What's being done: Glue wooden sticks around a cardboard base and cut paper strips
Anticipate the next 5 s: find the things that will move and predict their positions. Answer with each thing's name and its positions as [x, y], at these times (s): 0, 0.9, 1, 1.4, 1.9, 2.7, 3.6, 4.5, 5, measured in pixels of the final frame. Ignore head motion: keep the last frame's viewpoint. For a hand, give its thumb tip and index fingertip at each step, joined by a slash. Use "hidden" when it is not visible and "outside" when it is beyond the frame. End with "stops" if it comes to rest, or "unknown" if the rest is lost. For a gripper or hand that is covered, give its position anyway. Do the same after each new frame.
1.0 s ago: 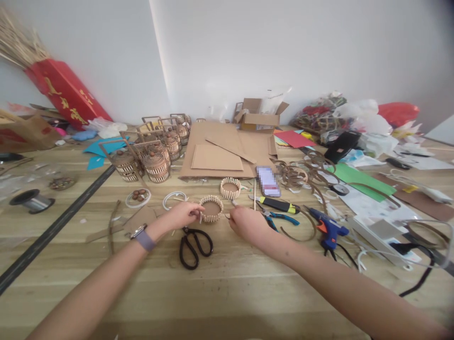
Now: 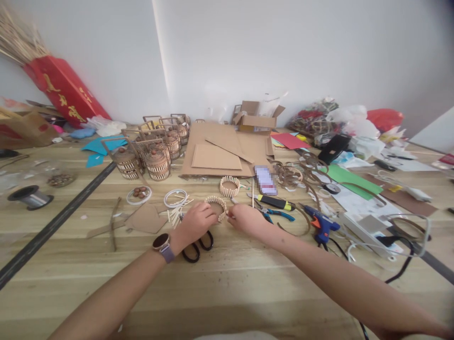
white and brown paper strip: hidden hidden hidden [226, 211] [226, 209] [223, 214] [196, 213] [231, 239] [215, 241]
thin roll of white tape: hidden hidden hidden hidden hidden [234, 228] hidden hidden [250, 228]
left hand: [217, 219]/[212, 224] [220, 220]/[219, 226] [219, 219]/[219, 226] [218, 219]/[217, 227] [218, 218]/[221, 213] [219, 217]/[223, 213] [253, 209]/[248, 218] [229, 238]/[233, 246] [223, 237]/[228, 250]

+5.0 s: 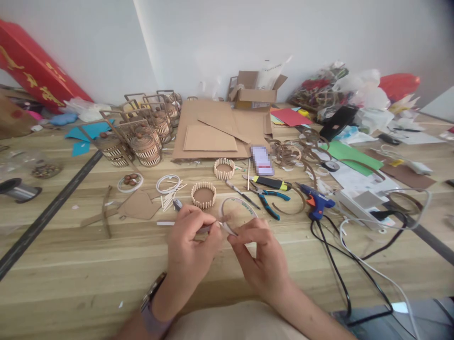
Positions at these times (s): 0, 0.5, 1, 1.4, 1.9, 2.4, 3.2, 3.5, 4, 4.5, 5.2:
white and brown paper strip: [202, 227] [178, 192] [179, 198] [176, 210] [173, 229] [180, 233] [202, 190] [192, 211] [233, 193] [228, 203] [205, 202]
black scissors: [179, 206] [179, 206] [185, 213] [215, 210] [229, 212] [248, 224] [254, 215] [256, 217] [269, 203] [256, 198] [218, 197]
thin roll of white tape: [238, 213] [234, 222] [237, 217] stops
left hand: [211, 223]/[216, 235] [170, 201]/[175, 208] [173, 203]/[179, 214] [184, 206]/[190, 216] [218, 218]/[222, 229] [226, 221]/[229, 234] [242, 230]/[254, 227] [238, 232]/[250, 231] [217, 222]/[216, 222] [232, 224]/[233, 214] [212, 216]/[211, 200]
right hand: [235, 236]/[235, 244] [219, 239]/[222, 238] [195, 227]/[192, 222] [218, 251]/[219, 222] [231, 255]/[223, 234] [236, 248]/[234, 235] [237, 242]/[240, 232] [241, 237]/[245, 228] [255, 220]/[262, 213] [241, 222]/[247, 216] [227, 242]/[225, 236]

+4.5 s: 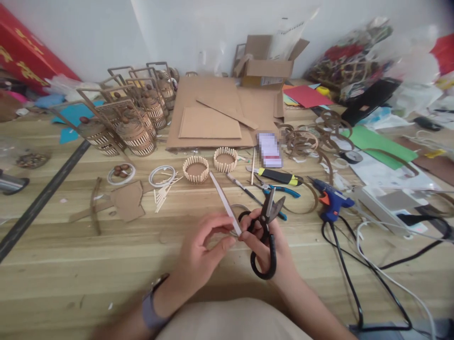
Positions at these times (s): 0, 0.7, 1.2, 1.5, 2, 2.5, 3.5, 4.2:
white and brown paper strip: [226, 205] [197, 205] [196, 203] [197, 204] [196, 203] [198, 206] [194, 215] [194, 214]
black scissors: [264, 231] [216, 235] [209, 231] [207, 236] [209, 238] [214, 244] [214, 252] [213, 250]
left hand: [230, 232]/[232, 219] [205, 221]/[204, 203] [204, 221]/[205, 202] [204, 223]/[205, 202] [204, 224]/[205, 203] [198, 220]/[189, 196] [201, 219]/[199, 237] [201, 218]/[200, 236]
right hand: [240, 229]/[249, 221] [221, 260]/[221, 242] [221, 258]/[215, 243] [222, 262]/[216, 247] [220, 258]/[217, 248] [222, 262]/[217, 248] [221, 279]/[218, 255] [219, 277]/[218, 252]

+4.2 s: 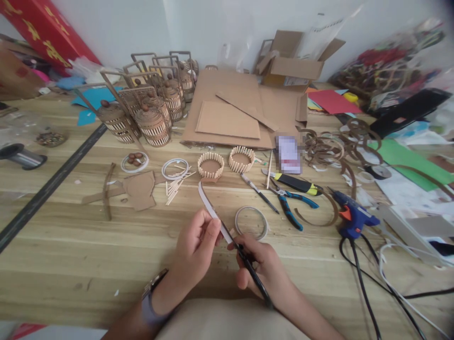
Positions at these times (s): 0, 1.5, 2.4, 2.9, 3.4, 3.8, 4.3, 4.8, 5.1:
white and brown paper strip: [212, 212] [215, 218] [217, 221] [222, 221] [220, 220] [212, 218] stops
left hand: [220, 218]/[217, 237] [213, 213]/[210, 228] [217, 218]/[210, 237] [225, 223]/[218, 242] [215, 216]/[218, 238] [209, 213]/[205, 230] [211, 218]/[208, 232] [214, 222]/[213, 237] [217, 225]/[214, 240]
right hand: [238, 285]/[230, 255] [231, 281]/[229, 260] [236, 284]/[233, 263] [243, 282]/[234, 261] [243, 287]/[234, 263] [236, 290]/[232, 262] [237, 288]/[235, 266] [242, 283]/[235, 265] [247, 292]/[235, 264]

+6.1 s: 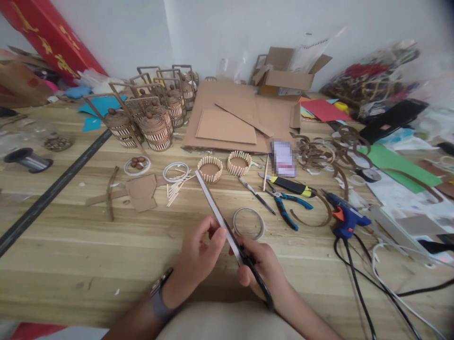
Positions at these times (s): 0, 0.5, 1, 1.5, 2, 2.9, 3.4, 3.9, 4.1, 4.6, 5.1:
white and brown paper strip: [219, 216] [204, 207] [207, 207] [213, 209] [221, 212] [215, 216] [218, 218] [222, 221] [223, 221] [223, 228] [227, 231]
left hand: [221, 225]/[219, 240] [212, 215]/[208, 233] [215, 218]/[211, 237] [222, 224]/[222, 238] [227, 227]/[224, 241] [219, 216]/[216, 230] [222, 223]/[220, 236] [225, 226]/[224, 237] [225, 227]/[224, 240] [217, 219]/[214, 236] [222, 224]/[221, 239]
right hand: [243, 277]/[235, 260] [232, 283]/[232, 263] [231, 279]/[234, 262] [231, 274]/[234, 258] [232, 268]/[240, 259] [226, 280]/[236, 257] [226, 276]/[236, 255] [226, 277]/[236, 253] [228, 277]/[237, 255] [232, 286]/[231, 252] [236, 285]/[229, 250]

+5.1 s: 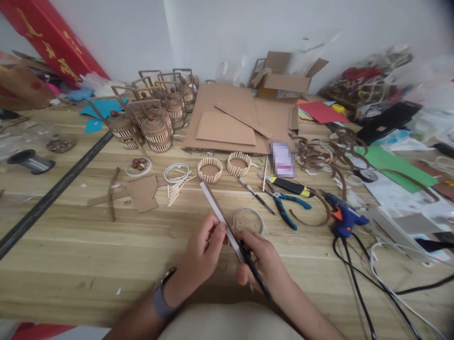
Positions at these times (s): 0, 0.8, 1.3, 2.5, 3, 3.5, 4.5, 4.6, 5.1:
white and brown paper strip: [227, 230] [232, 238] [230, 243] [236, 251] [236, 252] [238, 254] [217, 247] [218, 248] [224, 256]
black scissors: [247, 257] [250, 260] [244, 260] [247, 257] [245, 258] [247, 260] [285, 238] [280, 232] [293, 238]
left hand: [223, 223]/[221, 238] [220, 221]/[222, 233] [214, 218]/[213, 233] [226, 226]/[227, 238] [220, 224]/[219, 238] [225, 227]/[224, 240] [193, 209]/[193, 223] [194, 209]/[194, 223] [200, 211]/[198, 225]
right hand: [236, 281]/[230, 249] [239, 275]/[235, 255] [230, 287]/[230, 252] [237, 273]/[234, 254] [232, 271]/[232, 254] [226, 257]/[233, 254] [288, 240]/[285, 227] [271, 238]/[268, 220] [235, 234]/[233, 238]

